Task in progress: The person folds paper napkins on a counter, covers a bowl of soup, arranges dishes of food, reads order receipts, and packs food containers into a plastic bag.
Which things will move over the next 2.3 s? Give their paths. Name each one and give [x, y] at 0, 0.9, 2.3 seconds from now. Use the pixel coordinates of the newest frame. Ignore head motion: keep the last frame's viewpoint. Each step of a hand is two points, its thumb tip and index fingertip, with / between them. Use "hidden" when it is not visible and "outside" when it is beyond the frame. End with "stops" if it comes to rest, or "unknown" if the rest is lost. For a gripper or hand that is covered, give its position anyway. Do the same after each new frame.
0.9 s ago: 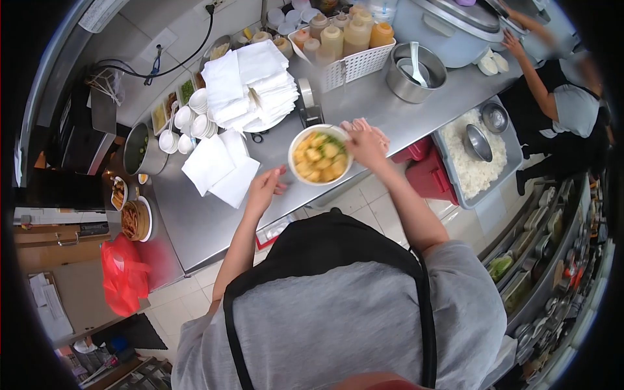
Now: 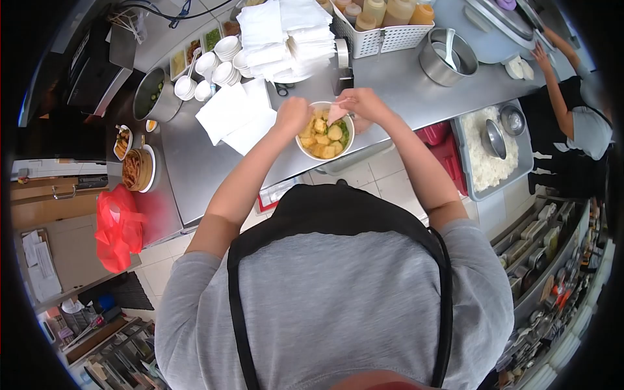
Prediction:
white bowl of soup: [325, 133] [293, 117] [301, 126]
pink wiping cloth: [343, 114] [316, 164] [415, 81]
left hand: [312, 106]/[307, 106] [266, 112]/[265, 119] [250, 120]/[254, 120]
right hand: [346, 102]/[340, 99] [324, 169]/[309, 165] unknown

